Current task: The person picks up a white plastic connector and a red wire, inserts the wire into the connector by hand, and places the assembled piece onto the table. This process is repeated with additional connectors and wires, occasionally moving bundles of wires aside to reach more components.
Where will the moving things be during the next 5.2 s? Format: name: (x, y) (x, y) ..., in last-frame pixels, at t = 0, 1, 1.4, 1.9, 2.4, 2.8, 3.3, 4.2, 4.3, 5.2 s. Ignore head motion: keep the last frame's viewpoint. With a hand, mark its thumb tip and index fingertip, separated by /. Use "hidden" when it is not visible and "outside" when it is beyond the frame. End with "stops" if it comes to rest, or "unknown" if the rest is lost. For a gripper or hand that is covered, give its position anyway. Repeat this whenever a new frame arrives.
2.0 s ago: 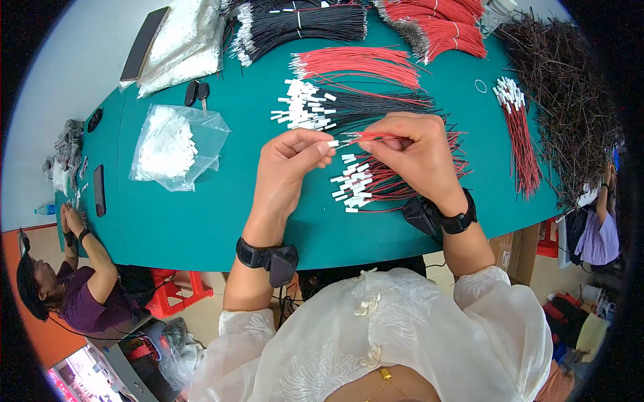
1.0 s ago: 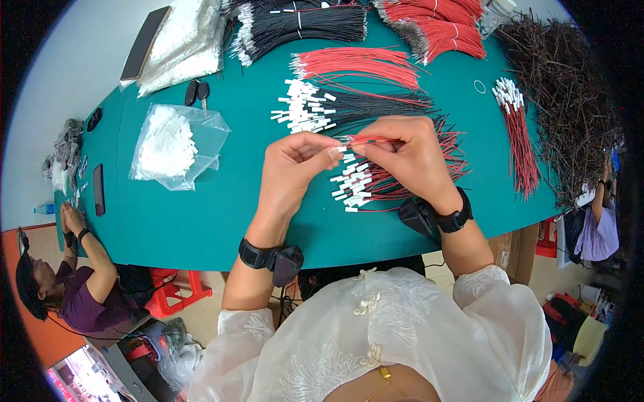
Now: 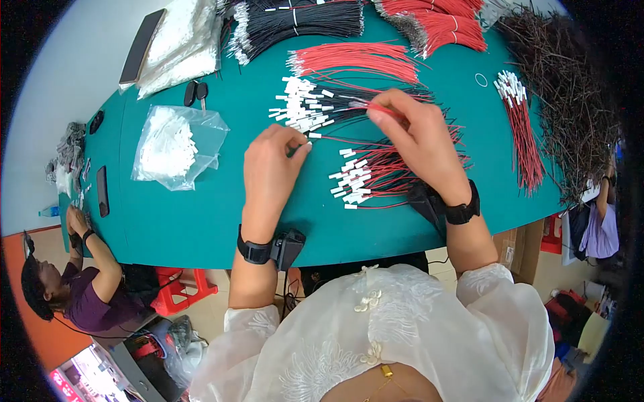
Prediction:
small bunch of red wires: (378, 108) (375, 127) (372, 128) (372, 122) (381, 117) (382, 116) (383, 117) (374, 130) (375, 130) (367, 125)
white connector with black wire: (308, 144) (332, 137) (331, 135) (338, 144) (336, 135) hidden hidden (342, 141) (343, 141) (341, 159)
left hand: (305, 147)/(300, 138) (330, 141)/(330, 132) (325, 136)/(325, 127) (331, 141)/(332, 137) (330, 139)/(330, 128) unknown
right hand: (378, 111)/(381, 112) (366, 140)/(371, 135) (360, 138)/(364, 134) (352, 144)/(355, 135) (361, 130)/(369, 131) (363, 129)/(370, 130) (362, 130)/(369, 131) (355, 138)/(358, 131) (357, 137)/(360, 131) (355, 135)/(360, 137)

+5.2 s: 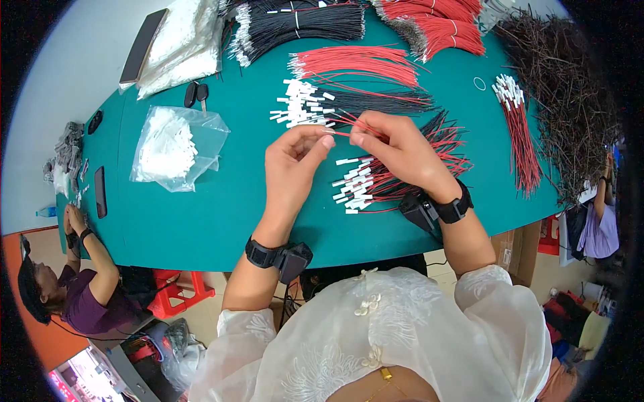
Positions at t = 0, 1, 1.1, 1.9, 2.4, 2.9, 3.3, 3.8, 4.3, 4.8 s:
small bunch of red wires: (368, 128) (375, 125) (375, 122) (386, 115) (385, 116) (384, 117) (384, 117) (381, 119) (377, 121) (374, 124)
white connector with black wire: hidden hidden hidden (304, 140) (320, 136) (331, 137) (331, 135) (330, 137) (333, 141) (338, 141)
left hand: (330, 139)/(329, 132) (332, 142)/(330, 140) (326, 141)/(324, 138) (298, 146)/(296, 141) (311, 143)/(310, 134) (325, 141)/(324, 129) (322, 136)/(324, 128) (318, 132)/(325, 132) (321, 135)/(329, 133) (333, 143)/(336, 134)
right hand: (356, 138)/(361, 140) (356, 138)/(359, 135) (359, 133)/(363, 131) (368, 127)/(374, 126) unknown

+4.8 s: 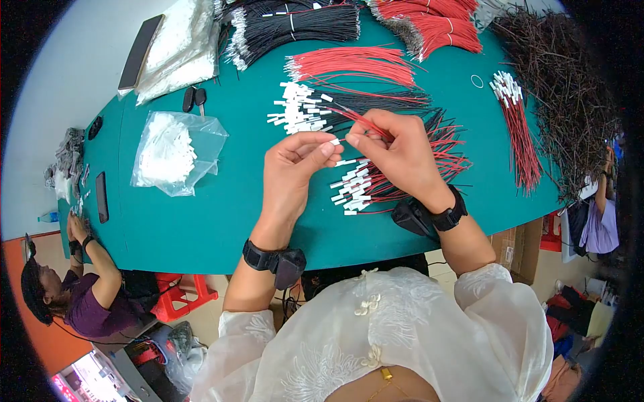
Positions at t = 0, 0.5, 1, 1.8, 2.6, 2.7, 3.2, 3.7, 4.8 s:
small bunch of red wires: (370, 125) (370, 125) (369, 128) (387, 98) (351, 127) (352, 127) (354, 124) (366, 136) (372, 123)
white connector with black wire: (335, 143) (337, 143) (339, 145) (352, 165) hidden hidden hidden hidden hidden
white connector with black wire: hidden hidden hidden hidden (318, 134) (319, 134) (325, 138) (343, 151) (326, 143)
left hand: (330, 145)/(333, 136) (332, 145)/(333, 136) (335, 147)/(336, 140) (348, 166)/(347, 153) (316, 138)/(316, 131) (316, 136)/(315, 129) (322, 138)/(322, 135) (339, 153)/(336, 151) (322, 145)/(323, 137)
right hand: (352, 137)/(360, 138) (352, 138)/(359, 138) (351, 140)/(357, 140) (386, 103)/(392, 103) (360, 129)/(363, 138) (361, 129)/(363, 137) (362, 129)/(363, 133) (358, 144)/(361, 139) (360, 135)/(361, 125)

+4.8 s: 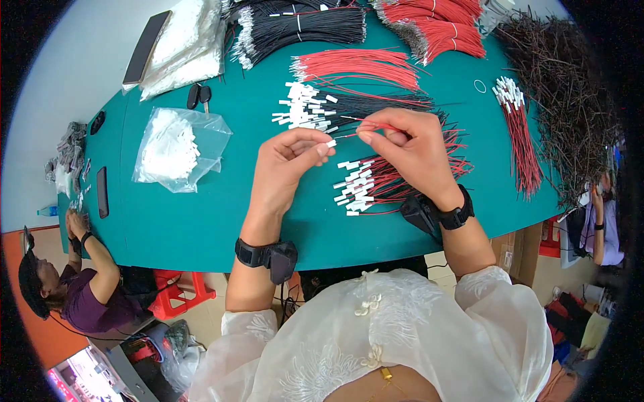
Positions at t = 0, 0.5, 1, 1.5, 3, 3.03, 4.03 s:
small bunch of red wires: (376, 125) (377, 126) (374, 127) (371, 126) (378, 105) (383, 100) (358, 123)
right hand: (364, 136)/(365, 127) (364, 139)/(367, 130) (360, 140)/(362, 134) (358, 141)/(361, 134) (378, 118)/(379, 119) (385, 113)/(385, 115) (366, 128)/(373, 128)

